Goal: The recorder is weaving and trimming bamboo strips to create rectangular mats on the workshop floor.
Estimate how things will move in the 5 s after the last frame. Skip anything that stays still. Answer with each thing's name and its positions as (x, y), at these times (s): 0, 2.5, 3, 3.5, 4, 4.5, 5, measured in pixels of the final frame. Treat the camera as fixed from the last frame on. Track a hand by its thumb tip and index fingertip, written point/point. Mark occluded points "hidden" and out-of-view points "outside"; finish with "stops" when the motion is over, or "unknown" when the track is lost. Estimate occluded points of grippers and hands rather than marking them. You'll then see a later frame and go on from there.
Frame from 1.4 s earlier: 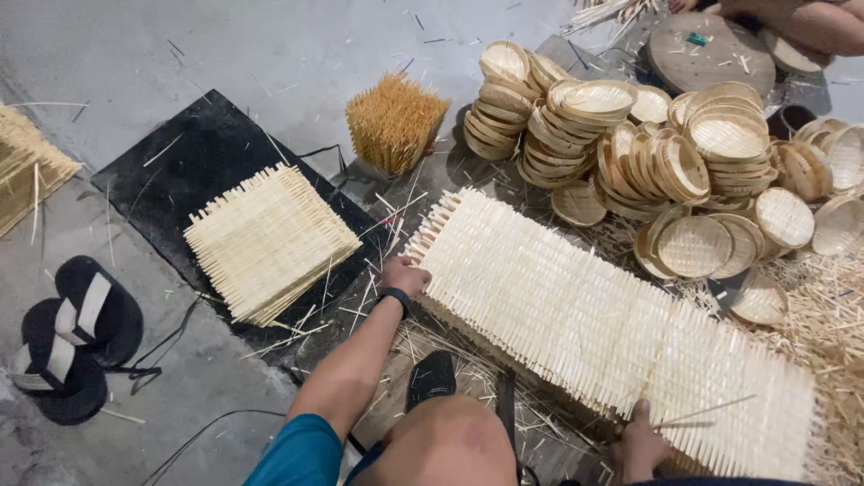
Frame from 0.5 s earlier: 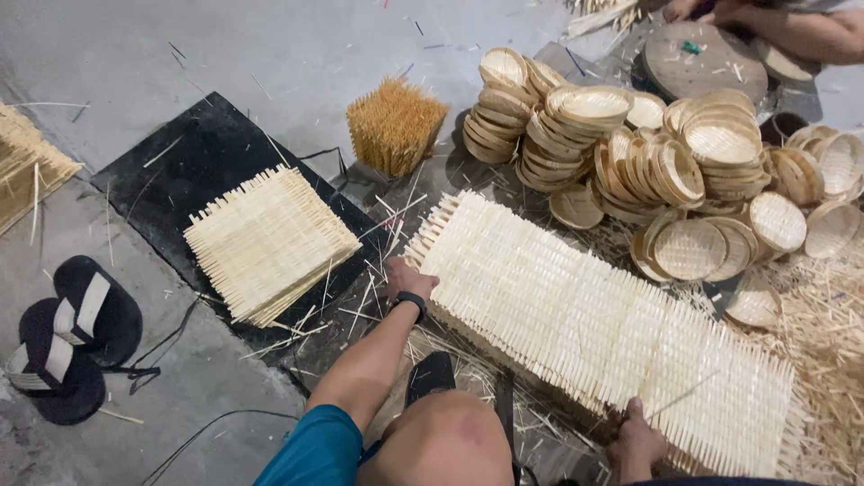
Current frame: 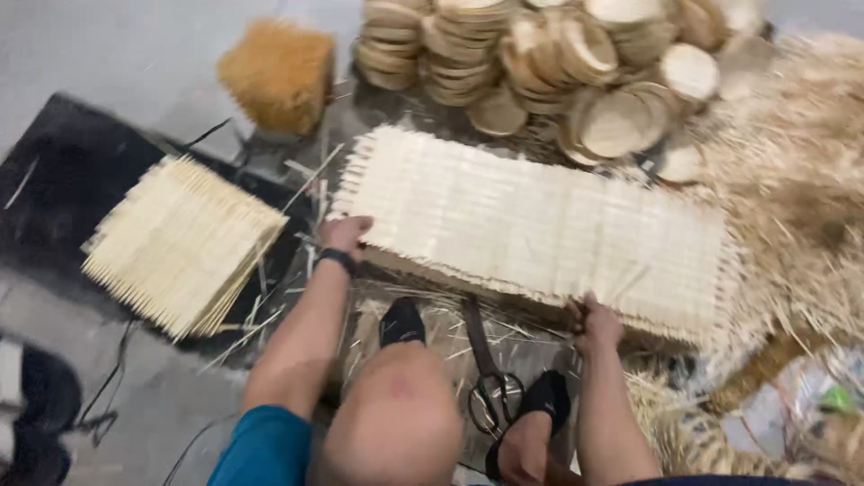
large black scissors: (487, 373) (487, 373) (487, 373) (487, 373) (487, 373) (519, 378) (520, 396)
thin bamboo measuring stick: (624, 286) hidden (602, 270) (409, 246) (434, 265) (427, 227) (422, 220)
woven bamboo mat: (537, 232) (596, 187) (561, 235) (542, 237) (548, 253) (521, 233) (545, 227)
left hand: (369, 219)/(360, 220) (422, 211)/(409, 206) (394, 238)/(395, 236) (414, 250)/(415, 244) (414, 258)/(416, 257) (415, 221)/(414, 218) (409, 212)/(405, 208)

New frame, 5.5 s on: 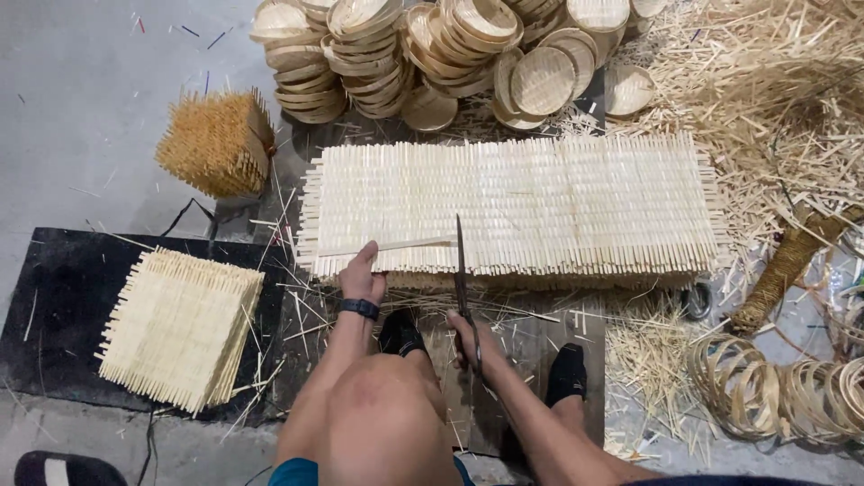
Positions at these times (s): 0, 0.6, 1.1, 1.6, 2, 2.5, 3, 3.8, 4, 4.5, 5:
large black scissors: (463, 300) (458, 294) (453, 270) (460, 268) (460, 266) (462, 236) (461, 229) (475, 298) (458, 311) (435, 314) (402, 318)
thin bamboo measuring stick: (387, 247) (392, 243) (390, 250) (390, 263) (389, 260) (391, 259) (391, 266) (322, 253) (317, 262) (397, 232) (486, 199)
woven bamboo mat: (510, 207) (514, 204) (513, 206) (517, 217) (522, 210) (524, 216) (580, 210) stops
square woven bamboo piece: hidden hidden hidden hidden hidden hidden (389, 230) (315, 194) (321, 203) (384, 218) (147, 320)
left hand: (372, 247)/(371, 240) (380, 246)/(388, 241) (409, 247)/(414, 249) (409, 256)/(416, 263) (408, 258)/(412, 260) (408, 256)/(411, 250) (409, 261)/(415, 255) (355, 266)/(363, 263) (351, 279)/(359, 285) (350, 299)/(354, 282) (136, 364)/(123, 362)
right hand: (452, 313)/(448, 331) (454, 316)/(461, 338) (449, 293)/(452, 318) (451, 289)/(453, 309) (457, 299)/(460, 309) (453, 266)/(458, 286) (457, 248)/(457, 272) (473, 337)/(500, 319) (467, 342)/(488, 330) (391, 300)/(388, 289) (465, 257)/(474, 254)

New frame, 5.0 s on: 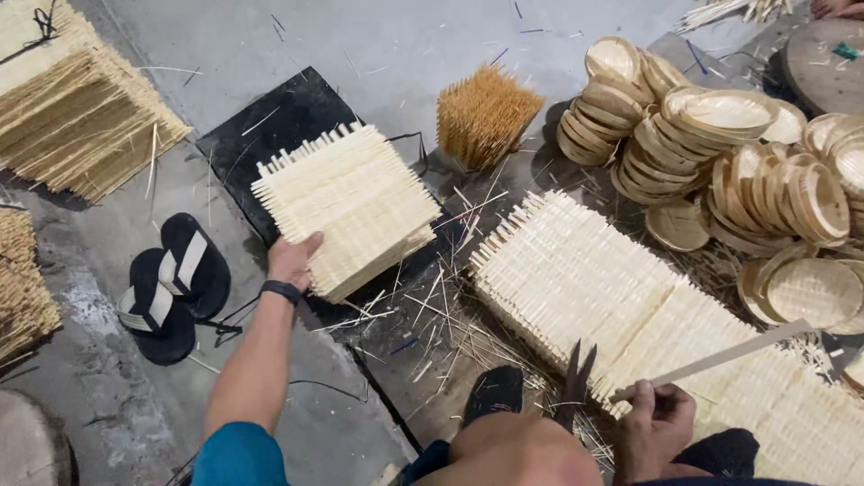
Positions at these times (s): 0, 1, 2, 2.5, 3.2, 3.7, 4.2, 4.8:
large black scissors: (572, 392) (572, 392) (572, 392) (572, 392) (553, 409) (557, 472) (567, 429) (564, 422)
thin bamboo measuring stick: (715, 359) (811, 366) (761, 351) (533, 291) (552, 300) (553, 289) (542, 298) (548, 306)
woven bamboo mat: (743, 392) (753, 412) (743, 328) (604, 314) (611, 309) (604, 308) (597, 318) (607, 322)
left hand: (322, 235)/(312, 223) (628, 348)/(609, 307) (600, 264)/(592, 255) (512, 284)/(509, 266) (520, 278)/(520, 262) (520, 266)/(525, 255) (508, 277)/(514, 263) (521, 297)/(520, 266)
right hand: (645, 384)/(656, 389) (753, 422)/(761, 420) (784, 433)/(793, 421) (576, 315)/(578, 310) (524, 422)/(557, 428) outside (539, 430)/(518, 436) (533, 428)/(527, 450)

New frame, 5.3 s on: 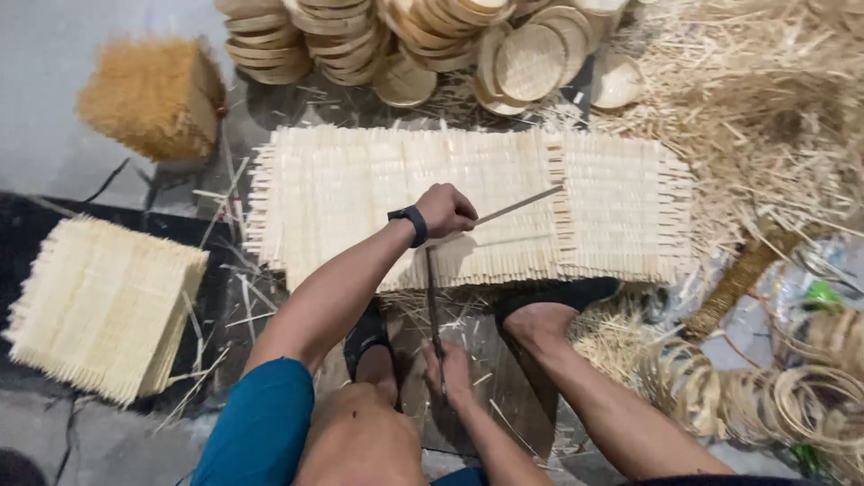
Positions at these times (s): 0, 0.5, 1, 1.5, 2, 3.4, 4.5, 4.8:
large black scissors: (436, 331) (434, 337) (429, 329) (424, 322) (429, 308) (437, 220) (350, 346) (350, 346)
thin bamboo measuring stick: (510, 208) (505, 237) (352, 297) (361, 286) (358, 284) (358, 294) (433, 268) (346, 211)
woven bamboo mat: (421, 209) (421, 209) (421, 209) (412, 216) (410, 213) (499, 205) stops
square woven bamboo piece: hidden hidden hidden hidden hidden (347, 224) (470, 234) (541, 196)
left hand: (469, 227)/(471, 218) (469, 241)/(473, 237) (388, 285)/(390, 291) (404, 275)/(403, 278) (396, 274)/(399, 276) (392, 279)/(393, 285) (447, 336)/(445, 318) (379, 247)/(386, 251)
right hand: (425, 342)/(431, 360) (424, 344)/(431, 361) (419, 348)/(426, 363) (419, 338)/(430, 355) (425, 327)/(430, 340) (433, 249)/(426, 268) (520, 279)/(512, 270) (589, 230)/(586, 217)

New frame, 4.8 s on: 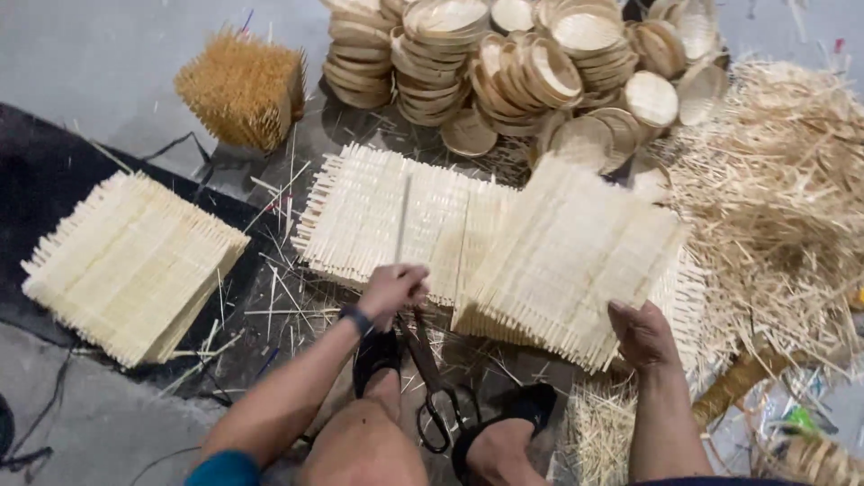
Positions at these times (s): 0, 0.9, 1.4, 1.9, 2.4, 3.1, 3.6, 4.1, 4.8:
thin bamboo measuring stick: (402, 236) (243, 295) (162, 324) (230, 316) (499, 303) (525, 334) hidden hidden (611, 293)
woven bamboo mat: (489, 263) (453, 176) (134, 267) (127, 271) stops
square woven bamboo piece: (581, 261) (443, 169) (122, 263) stops
long woven bamboo mat: (398, 227) (398, 227) (398, 227) (398, 227) (500, 253) (498, 186) (523, 233) (515, 244) (483, 238)
left hand: (424, 274)/(428, 280) (376, 226)/(372, 221) (181, 280)/(191, 282) (217, 290)/(251, 286) (320, 234)/(289, 219) (373, 167)/(360, 137) (352, 246)/(348, 230) (327, 243)/(320, 240) (333, 233)/(326, 229)

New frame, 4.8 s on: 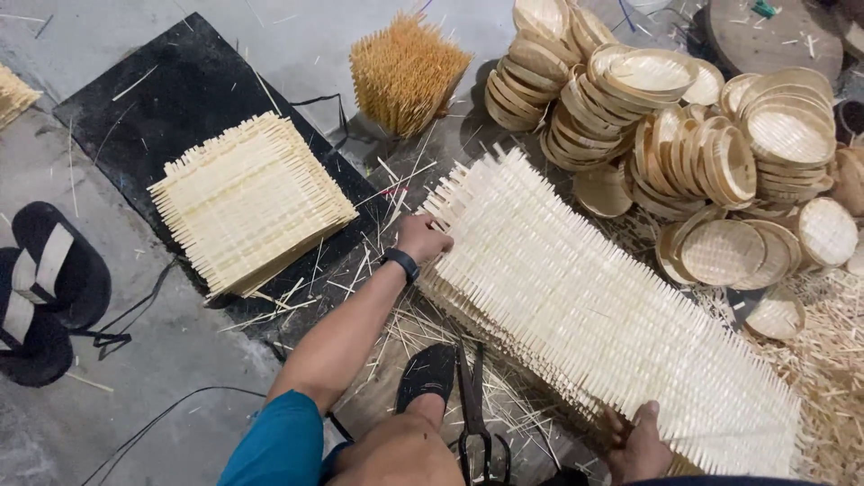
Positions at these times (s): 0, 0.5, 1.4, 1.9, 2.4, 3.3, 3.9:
thin bamboo measuring stick: (722, 433) (706, 421) (680, 400) (683, 410) (677, 404) (614, 361) (603, 317)
long woven bamboo mat: (607, 317) (690, 281) (587, 288) (585, 286) (595, 294) (587, 293) (588, 318)
left hand: (449, 244)/(443, 237) (594, 260)/(598, 227) (429, 241)/(418, 222) (437, 235)/(428, 212) (450, 264)/(447, 247) (465, 239)/(451, 250) (512, 277)/(506, 244)
right hand: (655, 407)/(636, 414) (691, 437)/(646, 398) (580, 385)/(595, 388) (589, 385)/(595, 385) (604, 378)/(600, 378) (578, 375)/(564, 388) (583, 360)/(581, 346)

